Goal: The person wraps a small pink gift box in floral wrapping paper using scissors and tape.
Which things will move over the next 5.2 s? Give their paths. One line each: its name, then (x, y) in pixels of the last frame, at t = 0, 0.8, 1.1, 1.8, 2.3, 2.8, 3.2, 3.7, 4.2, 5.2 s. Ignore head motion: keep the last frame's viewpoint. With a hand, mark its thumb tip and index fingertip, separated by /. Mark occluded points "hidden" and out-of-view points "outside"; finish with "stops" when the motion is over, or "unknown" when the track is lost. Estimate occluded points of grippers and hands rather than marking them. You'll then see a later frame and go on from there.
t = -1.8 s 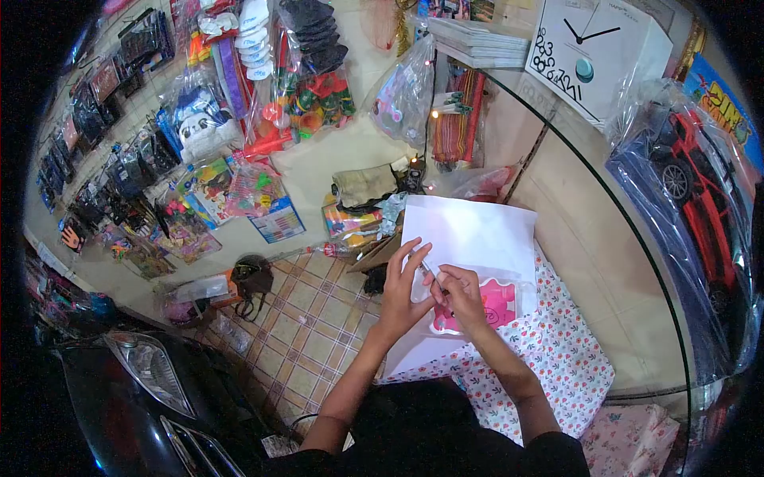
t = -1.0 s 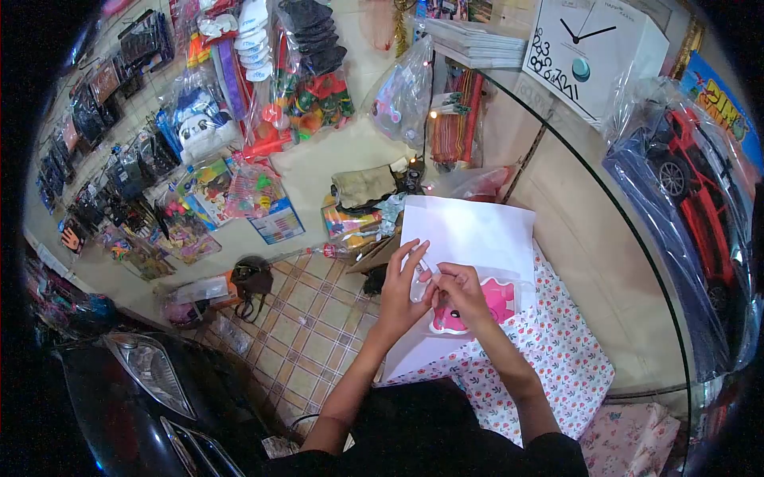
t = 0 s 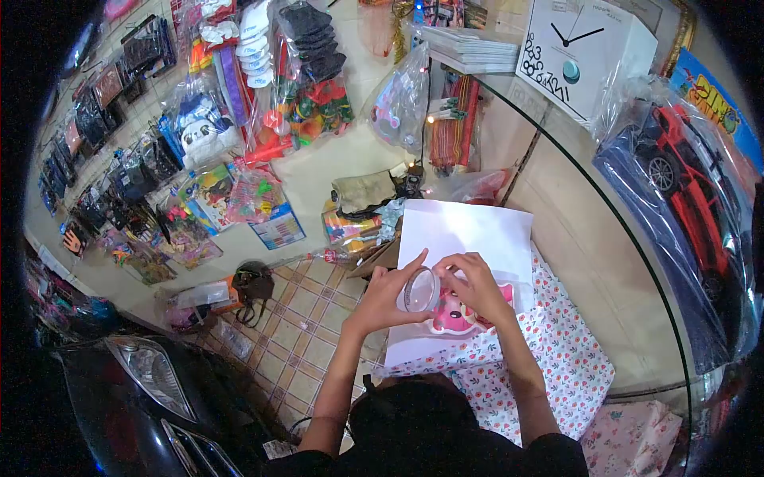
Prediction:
roll of clear tape: (419, 291) (431, 256) (436, 262) (432, 261) (436, 252) (430, 256) (424, 256) (414, 256) (392, 246) (456, 277)
floral wrapping paper sheet with white back: (463, 289) (463, 289) (463, 289) (463, 289) (463, 289) (463, 289) (463, 289) (463, 289) (459, 301) (476, 331)
left hand: (427, 320)/(425, 252) (441, 279)/(438, 264) (440, 275)/(437, 265) (418, 255)/(416, 255) (404, 257)/(407, 254) (393, 254)/(389, 248) (435, 275)/(396, 237) (438, 265)/(395, 230) (408, 260)/(371, 220) (479, 287)/(458, 254)
right hand: (444, 274)/(442, 267) (447, 262)/(446, 264) (447, 263)/(447, 261) (437, 272)/(434, 282) (430, 260)/(442, 270) (428, 261)/(430, 262) (429, 259)/(425, 267) (427, 244)/(417, 249) (471, 221)/(469, 211) (498, 279)/(493, 271)

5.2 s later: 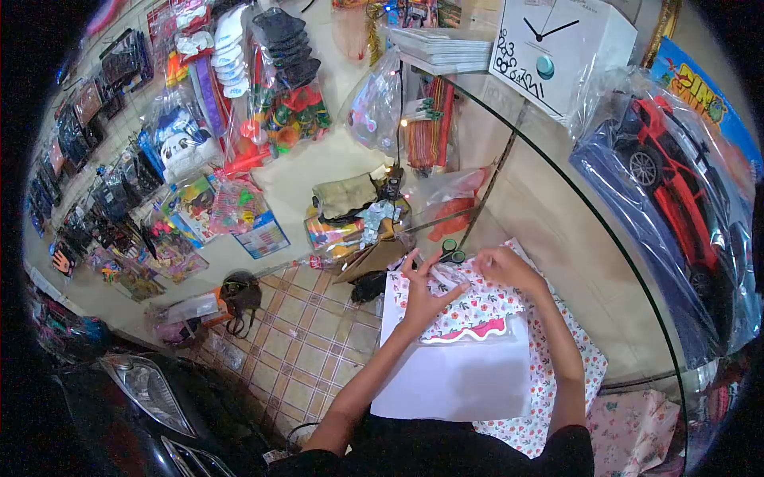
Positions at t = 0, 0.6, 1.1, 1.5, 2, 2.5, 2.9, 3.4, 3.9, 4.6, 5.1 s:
roll of clear tape: (439, 279) (443, 274) (442, 270) (442, 270) (442, 270) (439, 268) (439, 268) (439, 269) (437, 266) (433, 261) (438, 250)
black and green scissors: (450, 253) (447, 250) (484, 252) (479, 249) (474, 245) (474, 242) (474, 243) (472, 242) (481, 228) (461, 234) (461, 234)
left hand: (463, 288)/(439, 256) (463, 284)/(414, 243) (464, 281)/(420, 240) unknown
right hand: (481, 279)/(477, 271) (468, 254)/(453, 240) (512, 277)/(491, 243) (505, 264)/(487, 240) (501, 253)/(488, 236) (502, 249)/(489, 235) (502, 253)/(489, 235) (500, 249)/(487, 237) (495, 241)/(495, 226) (433, 253)/(431, 249) (438, 244)/(433, 233)

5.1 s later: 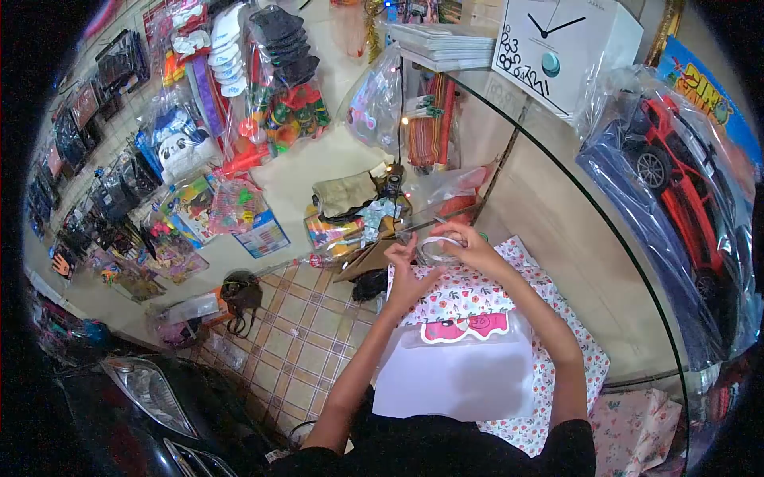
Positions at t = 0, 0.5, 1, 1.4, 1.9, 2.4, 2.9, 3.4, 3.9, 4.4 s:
roll of clear tape: (439, 249) (452, 226) (438, 245) stops
floral wrapping paper sheet with white back: (458, 339) (457, 340) (457, 341) (457, 341) (458, 343) (463, 347) (466, 354) (462, 346) (473, 333) (475, 331)
left hand: (447, 270)/(409, 248) (430, 266)/(407, 235) (394, 262)/(408, 243) (398, 267)/(412, 247) (418, 301)/(412, 266) (453, 349)/(463, 308) (456, 354)/(466, 325) (458, 340)/(469, 290) (476, 323)/(489, 289) (465, 324)/(488, 301)
right hand: (439, 244)/(434, 233) (447, 229)/(446, 218) (433, 245)/(434, 236) (434, 251)/(430, 245) (464, 275)/(466, 272) (473, 332)/(480, 293) (476, 356)/(494, 314) (472, 340)/(501, 296) (474, 348)/(503, 318) (473, 352)/(498, 323)

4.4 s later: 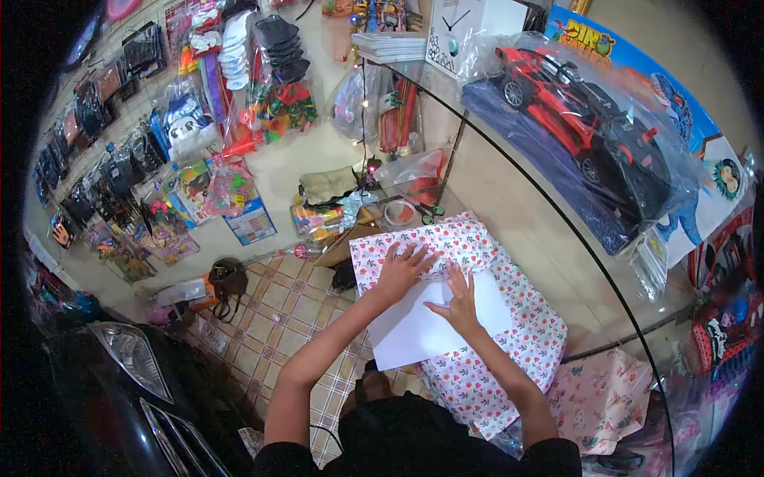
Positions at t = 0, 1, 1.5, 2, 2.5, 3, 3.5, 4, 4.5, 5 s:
floral wrapping paper sheet with white back: (427, 285) (427, 287) (429, 285) (430, 280) (428, 271) (416, 263) (408, 260) (411, 256) stops
left hand: (418, 279)/(436, 254) (415, 278)/(428, 257) (415, 276)/(419, 254) (414, 278)/(424, 263) (408, 284)/(420, 272) (400, 227)/(407, 233) (416, 229)/(406, 237) (393, 235)/(382, 229) (407, 236)/(395, 229) (404, 229)/(395, 228)
right hand: (426, 305)/(445, 273) (438, 317)/(445, 271) (444, 355)/(421, 319) (453, 338)/(452, 299) (455, 313)/(455, 273) (435, 248)/(431, 207) (429, 237)/(420, 193) (424, 235)/(417, 186) (420, 233)/(417, 187) (415, 232)/(427, 184)

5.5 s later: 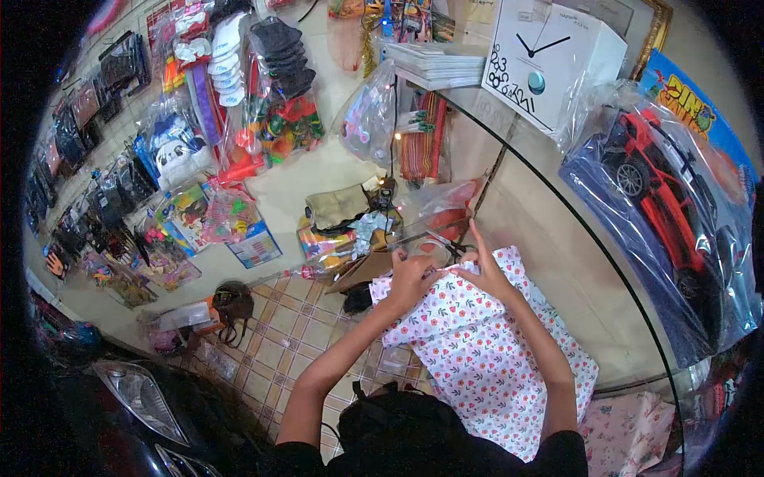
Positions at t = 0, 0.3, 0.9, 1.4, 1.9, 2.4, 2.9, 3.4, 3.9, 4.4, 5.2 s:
floral wrapping paper sheet with white back: (444, 303) (447, 268) (451, 275) (452, 271) (452, 272) (451, 268) (450, 270) stops
left hand: (445, 277)/(434, 274) (443, 277)/(440, 271) (448, 291)/(444, 277) (445, 285)/(434, 276) (444, 280)/(443, 255) (437, 276)/(446, 266) (443, 282)/(446, 272) (435, 280)/(435, 270) (438, 275)/(430, 270) (437, 299)/(448, 276) (441, 307)/(447, 275)
right hand: (455, 272)/(472, 222) (459, 275)/(481, 231) (461, 288)/(471, 229) (468, 286)/(474, 233) (468, 278)/(473, 228) (462, 287)/(463, 241) (467, 284)/(469, 243) (467, 280)/(475, 225) (468, 277)/(471, 229) (468, 278)/(472, 227) (464, 279)/(469, 278)

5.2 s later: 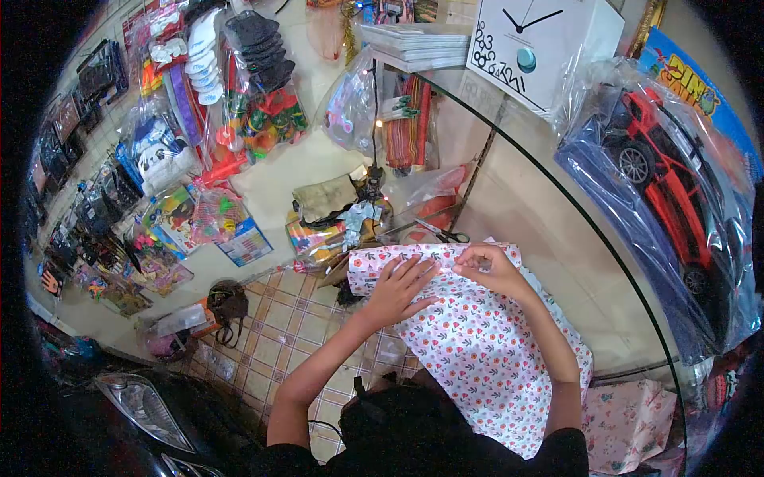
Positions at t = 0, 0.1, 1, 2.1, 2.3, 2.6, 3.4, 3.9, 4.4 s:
right hand: (455, 271)/(460, 269) (453, 272)/(458, 269) (448, 271)/(457, 270) (446, 270)/(458, 271) (446, 269)/(459, 271) (445, 272)/(458, 271) (444, 265)/(459, 269) (448, 261)/(469, 259) (458, 280)/(444, 263)

